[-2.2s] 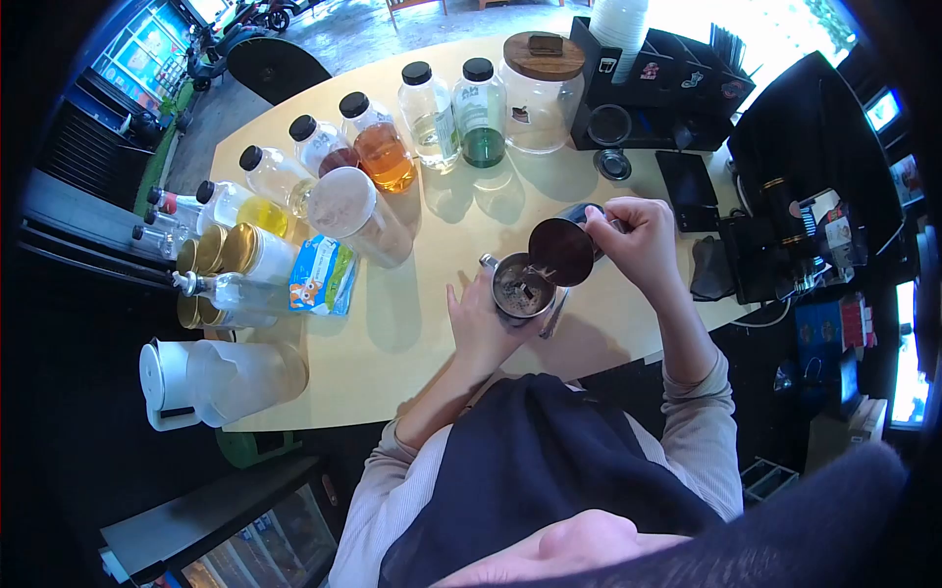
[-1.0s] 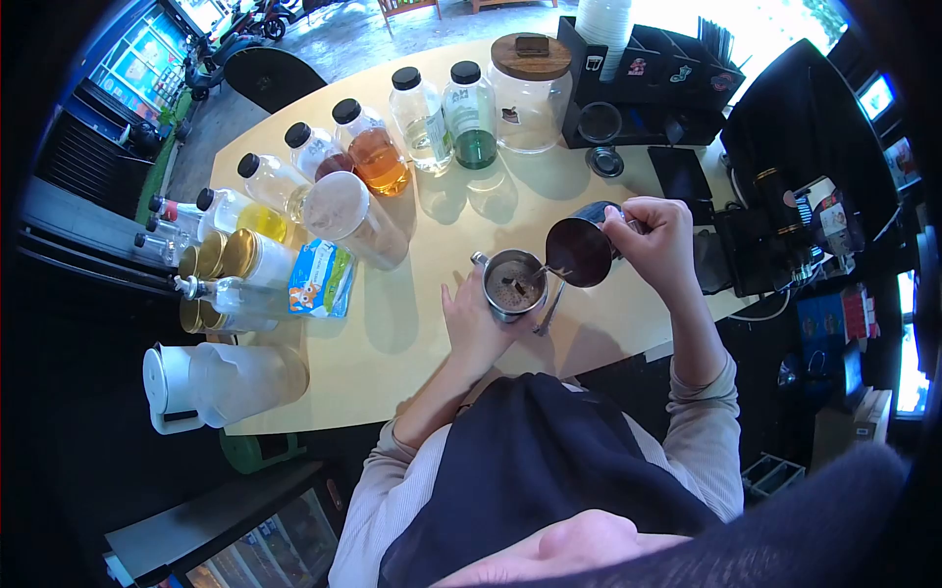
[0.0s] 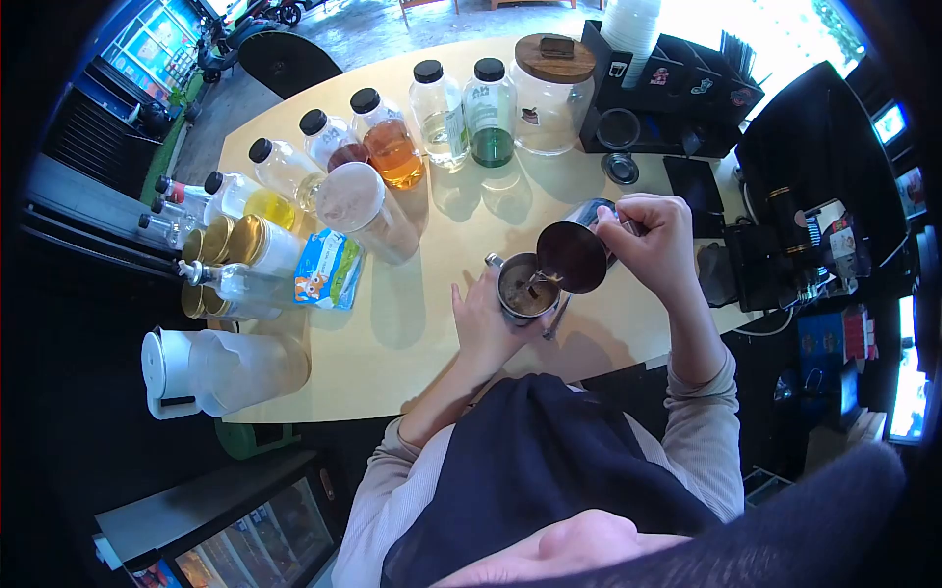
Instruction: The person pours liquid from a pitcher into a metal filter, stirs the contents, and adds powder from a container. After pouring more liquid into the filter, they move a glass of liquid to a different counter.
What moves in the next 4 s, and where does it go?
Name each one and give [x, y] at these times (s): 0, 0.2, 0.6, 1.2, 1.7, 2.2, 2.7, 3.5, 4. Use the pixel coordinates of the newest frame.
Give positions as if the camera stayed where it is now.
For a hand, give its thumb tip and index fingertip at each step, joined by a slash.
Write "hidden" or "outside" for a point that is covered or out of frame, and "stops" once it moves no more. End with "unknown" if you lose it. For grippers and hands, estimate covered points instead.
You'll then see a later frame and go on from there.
small steel pitcher: [578, 248] [587, 254] [596, 250] [598, 240] [588, 235] [582, 250] [591, 245] [571, 233] [573, 239]
right hand: [603, 213]/[618, 233] [609, 216]/[636, 239] [620, 220]/[638, 238] [623, 202]/[640, 223] [612, 195]/[637, 219] [603, 215]/[619, 225] [613, 211]/[623, 220] [590, 195]/[597, 201] [594, 203]/[604, 207]

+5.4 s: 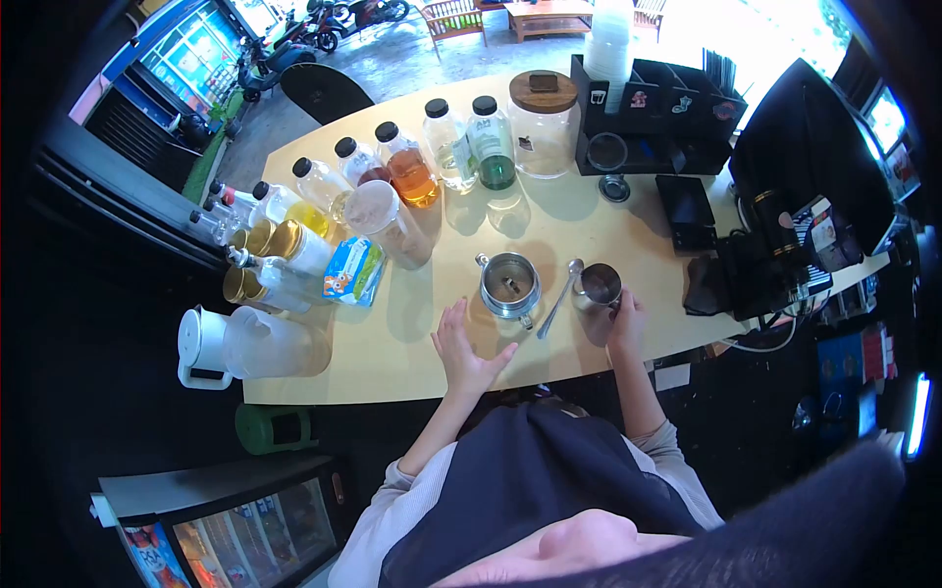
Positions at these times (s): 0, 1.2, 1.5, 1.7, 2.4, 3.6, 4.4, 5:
clear plastic powder container: [395, 231] [395, 231] [389, 224] [385, 218] [391, 291] [389, 334] [399, 346] [398, 346]
translucent round lid: [371, 207] [371, 207] [370, 206] [373, 200] [371, 285] [449, 338] hidden hidden
white plastic spoon: hidden hidden hidden hidden hidden [370, 362] [398, 371] [378, 368]
left hand: [515, 344]/[462, 300] [406, 313]/[361, 274] [398, 249]/[362, 219] [399, 231]/[363, 206] [397, 308]/[357, 263] [389, 365]/[350, 316] [414, 380]/[372, 337] [409, 370]/[360, 335]
right hand: [623, 281]/[616, 290] [382, 315]/[393, 275] [351, 245]/[368, 195] [349, 222]/[366, 176] [353, 314]/[339, 267] [433, 347]/[433, 317] [401, 388]/[419, 375] [380, 372]/[394, 372]

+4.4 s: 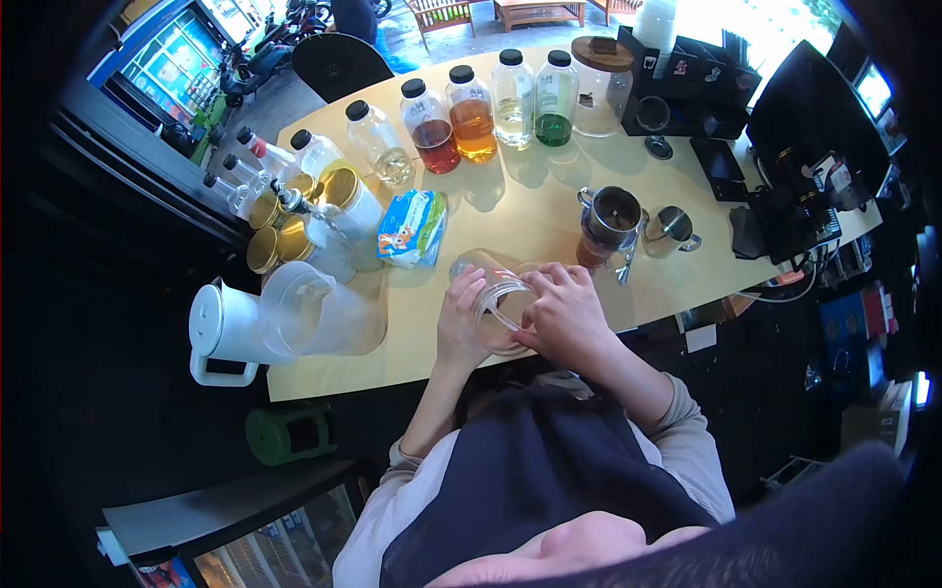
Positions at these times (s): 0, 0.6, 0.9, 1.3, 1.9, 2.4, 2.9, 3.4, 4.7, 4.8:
clear plastic powder container: [487, 298] [487, 300] [485, 299] [488, 292] [508, 267] [532, 243] [558, 231] [553, 227] [469, 267] [468, 265]
translucent round lid: hidden hidden [538, 290] [538, 290] [538, 290] [538, 290] hidden hidden [537, 279] [548, 269]
white plastic spoon: [503, 319] [490, 313] [496, 307] [517, 283] [543, 259] [577, 226] [621, 203] [664, 209] [472, 295] [472, 295]
left hand: [524, 327]/[483, 275] [513, 318]/[466, 274] [512, 317]/[462, 273] [514, 307]/[461, 260] [528, 286]/[477, 238] [545, 264]/[493, 214] [569, 254]/[519, 202] [561, 256]/[520, 199] [495, 289]/[444, 243] [496, 290]/[444, 243]
right hand: [517, 334]/[536, 317] [508, 310]/[522, 310] [527, 298]/[540, 300] [561, 274]/[571, 280] [589, 245]/[595, 256] [620, 212]/[628, 225] [669, 191]/[674, 209] [692, 223]/[704, 227] [515, 292]/[533, 248] [524, 290]/[548, 235]

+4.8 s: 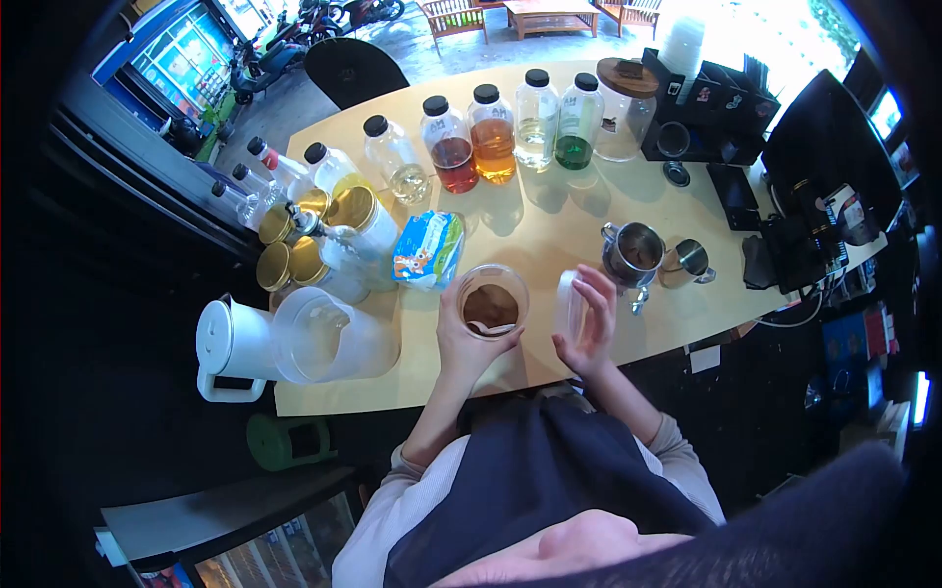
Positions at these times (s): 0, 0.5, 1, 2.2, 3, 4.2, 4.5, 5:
clear plastic powder container: [492, 301] [491, 299] [483, 291] [483, 282] [495, 278] [493, 282] [497, 259] [493, 235]
translucent round lid: [570, 306] [495, 297] [488, 285] [497, 274] [501, 269] [501, 266] [505, 240] [498, 215]
left hand: [517, 325]/[466, 276] [518, 318]/[483, 269] [512, 308]/[504, 276] [528, 295]/[511, 246] [513, 310]/[505, 244] [507, 316]/[508, 252] [528, 276]/[506, 230] [513, 245]/[479, 214]
right hand: [547, 331]/[575, 276] [493, 332]/[459, 289] [485, 321]/[462, 285] [468, 288]/[470, 235] [514, 315]/[494, 246] [504, 305]/[463, 271] [479, 263]/[472, 224] [487, 250]/[481, 215]

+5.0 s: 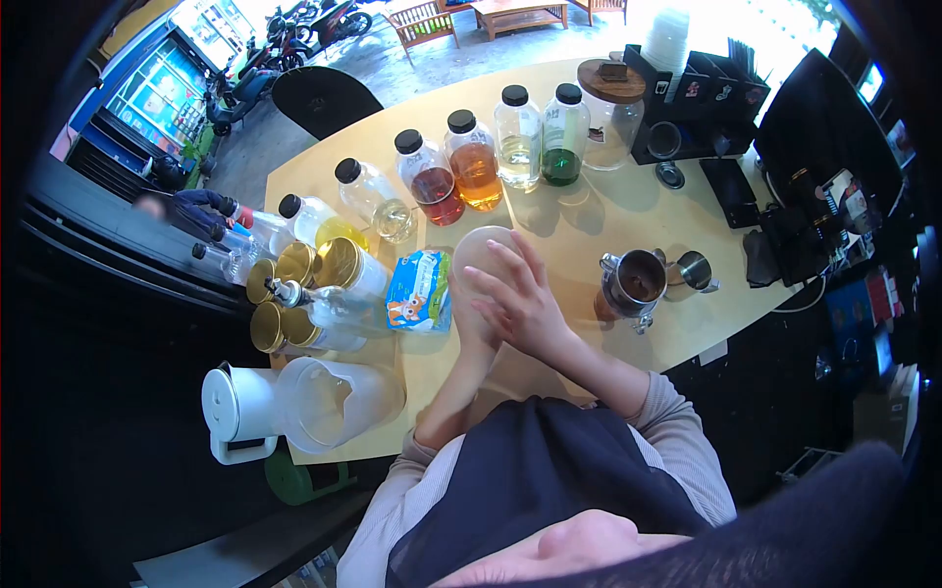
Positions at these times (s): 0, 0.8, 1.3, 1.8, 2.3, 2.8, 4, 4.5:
translucent round lid: [489, 262] [472, 237] stops
long metal spoon: [646, 316] [646, 316] [653, 294] [682, 294] [736, 256] [686, 285] [681, 251] [674, 255]
left hand: [508, 284]/[469, 255] [574, 360]/[525, 327] [615, 299]/[610, 263] [596, 260]/[595, 239] [606, 259]/[605, 242] [604, 249]/[611, 252] stops
right hand: [481, 301]/[470, 268] [640, 362]/[640, 354] [656, 321]/[650, 312] [679, 317]/[683, 311] [751, 247]/[757, 239] [684, 291]/[692, 273] [688, 252]/[695, 241] [684, 250]/[683, 249]

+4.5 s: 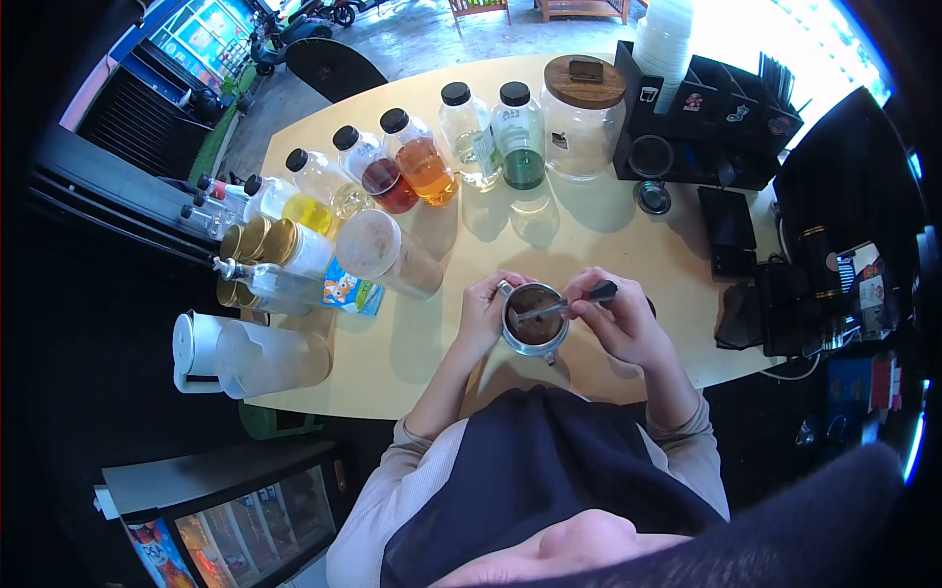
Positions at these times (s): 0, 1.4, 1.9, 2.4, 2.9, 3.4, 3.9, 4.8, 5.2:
long metal spoon: [561, 304] [561, 277] [537, 317] [565, 291] [544, 320] [533, 314] [582, 274] [574, 281] [572, 275]
right hand: [573, 302]/[573, 300] [556, 256]/[561, 269] [539, 327]/[535, 317] [564, 272]/[563, 288] [527, 343]/[547, 325] [550, 321]/[545, 315] [601, 253]/[597, 256] [585, 269]/[581, 268] [598, 249]/[595, 246]

